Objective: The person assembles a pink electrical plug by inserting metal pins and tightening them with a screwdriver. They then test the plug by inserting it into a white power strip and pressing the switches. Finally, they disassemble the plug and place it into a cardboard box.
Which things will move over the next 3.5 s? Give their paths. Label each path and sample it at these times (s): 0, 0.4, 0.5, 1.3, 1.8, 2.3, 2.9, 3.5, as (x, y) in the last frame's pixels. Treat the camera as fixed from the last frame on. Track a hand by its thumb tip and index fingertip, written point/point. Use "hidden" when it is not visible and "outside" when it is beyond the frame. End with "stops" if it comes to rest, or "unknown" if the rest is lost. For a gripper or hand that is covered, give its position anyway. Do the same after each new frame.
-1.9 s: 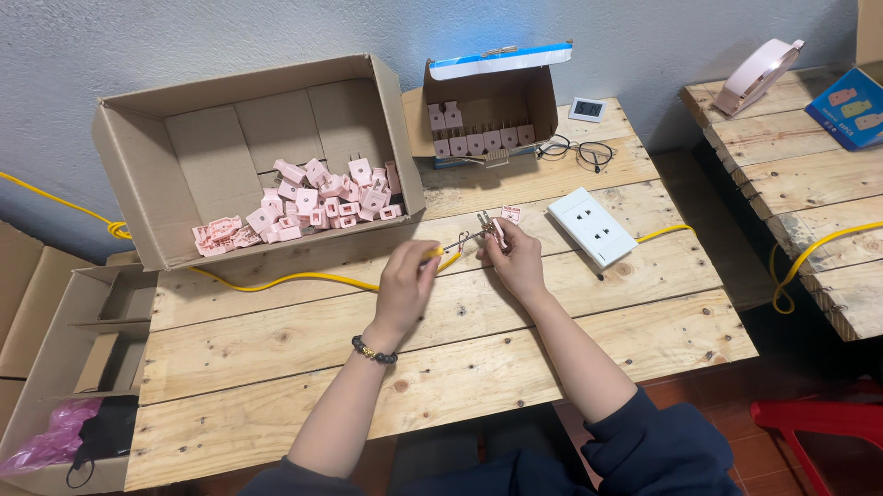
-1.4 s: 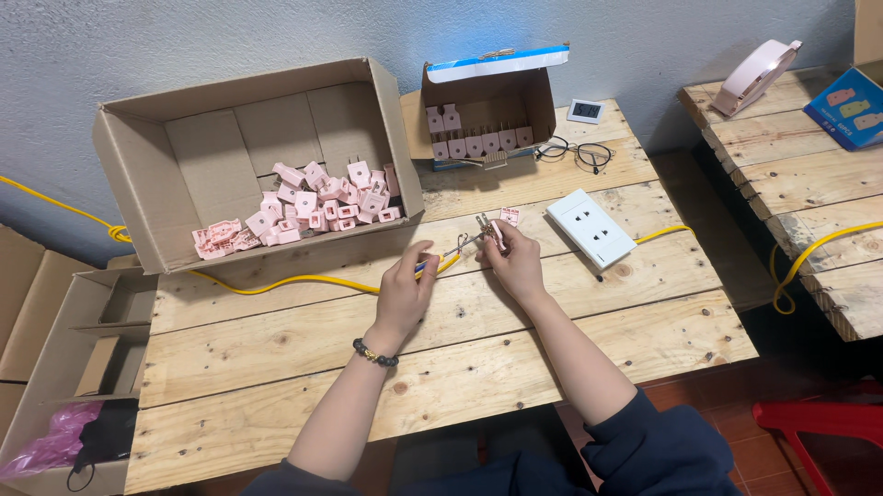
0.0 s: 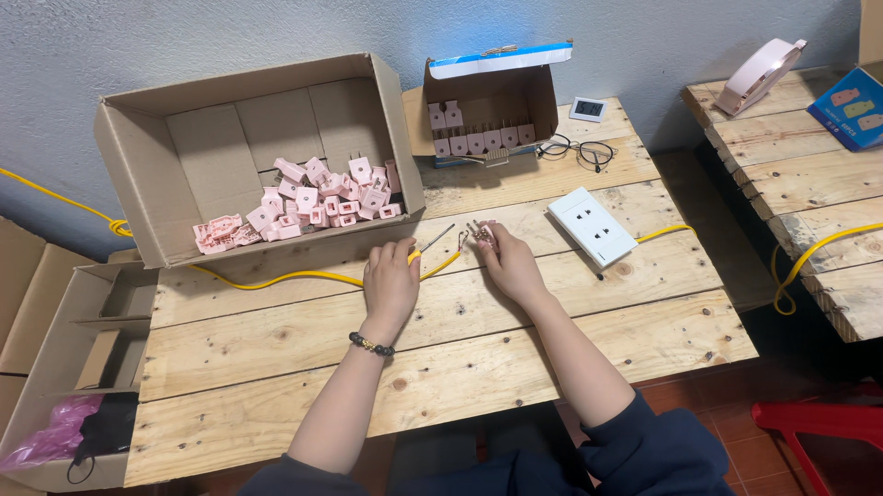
yellow and blue screwdriver: (418, 252) (399, 257) stops
pink plug body with metal pins: (483, 234) (484, 237) (488, 234) (495, 231) (483, 236) (477, 240) (463, 255) (463, 255)
pink plug cover: hidden hidden hidden (468, 245) (457, 250) (451, 256) (458, 256) (459, 257)
left hand: (419, 257)/(414, 239) (447, 273)/(449, 263) (441, 271)/(444, 262) (465, 294)/(471, 260) (457, 273)/(454, 244) (456, 270)/(447, 246) (460, 274)/(457, 248) (462, 274)/(460, 248)
right hand: (476, 240)/(477, 229) (478, 237)/(476, 233) (481, 232)/(478, 228) (485, 224)/(478, 225) (481, 228)/(471, 233) (473, 235)/(465, 238) (473, 239)/(449, 238) (467, 245)/(448, 242)

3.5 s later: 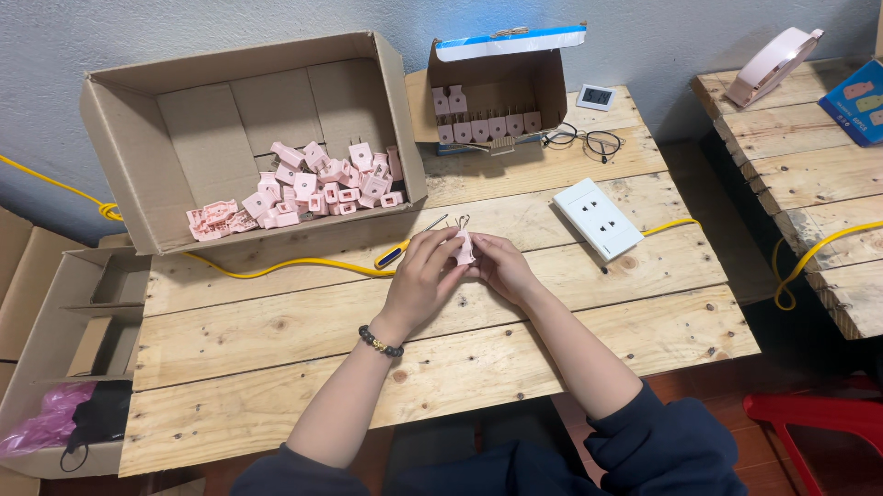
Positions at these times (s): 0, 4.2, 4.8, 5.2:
pink plug body with metal pins: (466, 247) (509, 206) stops
pink plug cover: (462, 248) (509, 205) stops
left hand: (465, 266)/(464, 239) outside (480, 256)/(484, 247) (477, 252)/(483, 250)
right hand: (470, 236)/(450, 233) (501, 199)/(491, 194) stops

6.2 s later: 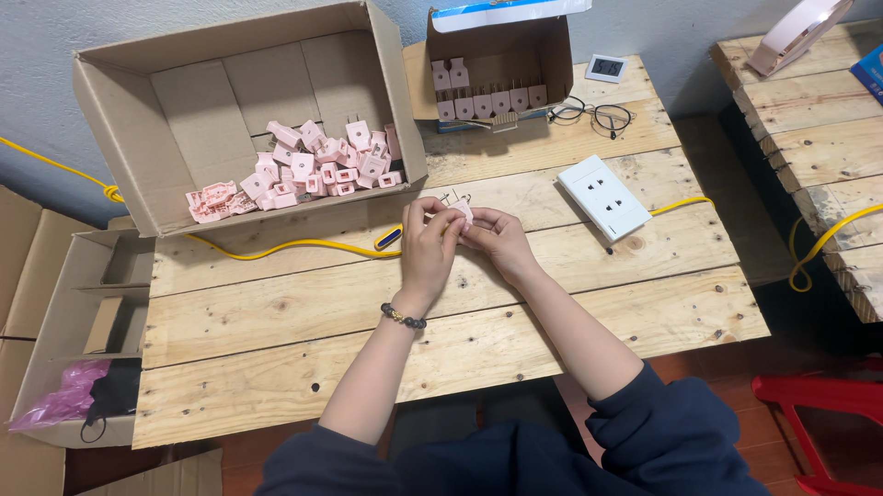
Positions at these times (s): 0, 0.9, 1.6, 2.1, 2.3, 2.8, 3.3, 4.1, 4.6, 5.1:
yellow and blue screwdriver: (392, 236) (392, 236) (420, 202) (449, 214) stops
pink plug body with metal pins: (461, 212) (467, 206) (516, 174) (507, 181) (506, 181) (505, 183) (500, 191) (506, 186) stops
pink plug cover: (461, 212) (467, 206) (516, 174) (507, 181) (506, 181) (502, 184) (497, 193) (503, 187) stops
left hand: (462, 218)/(459, 220) (446, 209)/(427, 185) (422, 208)/(420, 194) (456, 227)/(453, 217) (457, 225)/(454, 219) (453, 224)/(450, 225) (440, 217)/(437, 219) (452, 226)/(449, 221) (452, 220)/(443, 208) (441, 216)/(442, 208)
right hand: (455, 221)/(455, 209) (466, 220)/(465, 208) (507, 179)/(509, 175) (498, 188)/(503, 177) (497, 187)/(504, 178) (492, 191)/(505, 178) (489, 200)/(503, 184) (494, 194)/(509, 181) stops

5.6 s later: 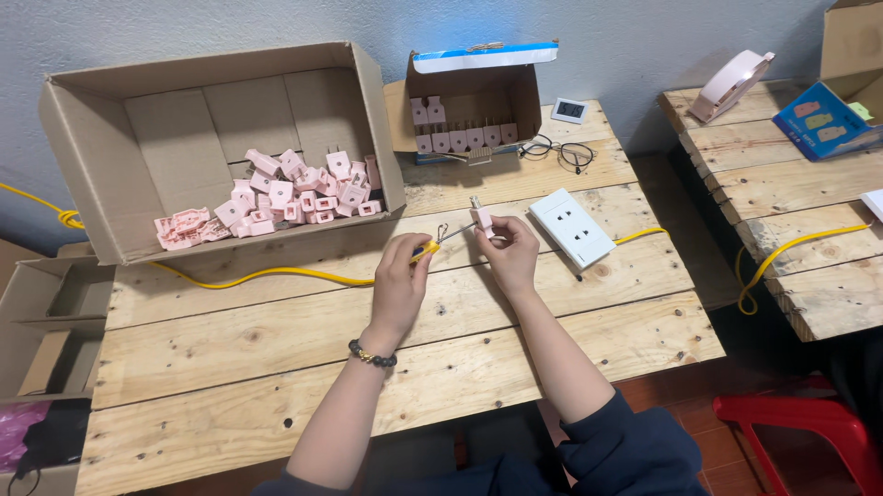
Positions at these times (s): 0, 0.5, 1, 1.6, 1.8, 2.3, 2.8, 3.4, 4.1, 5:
yellow and blue screwdriver: (433, 247) (434, 252) (432, 248) (433, 247) (434, 247) (434, 252) (446, 262) (453, 262) (456, 272) (463, 273)
pink plug body with metal pins: (483, 219) (484, 218) (483, 218) (484, 220) (487, 216) (488, 216) (490, 214) (493, 214) (480, 120) (465, 105)
pink plug cover: (480, 220) (481, 219) (481, 220) (481, 221) (484, 218) (485, 217) (488, 216) (492, 216) (480, 120) (465, 105)
left hand: (427, 253)/(428, 237) (425, 248)/(419, 235) (437, 252)/(426, 235) (429, 249)/(426, 234) (433, 253)/(424, 237) (437, 257)/(441, 239) (444, 256)/(465, 257) (460, 263)/(460, 249) (458, 275)/(464, 268) (471, 272)/(470, 266)
right hand: (474, 229)/(487, 216) (475, 228)/(487, 215) (474, 229)/(487, 215) (475, 228)/(486, 216) (480, 228)/(491, 215) (480, 225)/(492, 208) (484, 221)/(494, 205) (489, 221)/(495, 200) (464, 112)/(481, 99) (448, 105)/(443, 98)

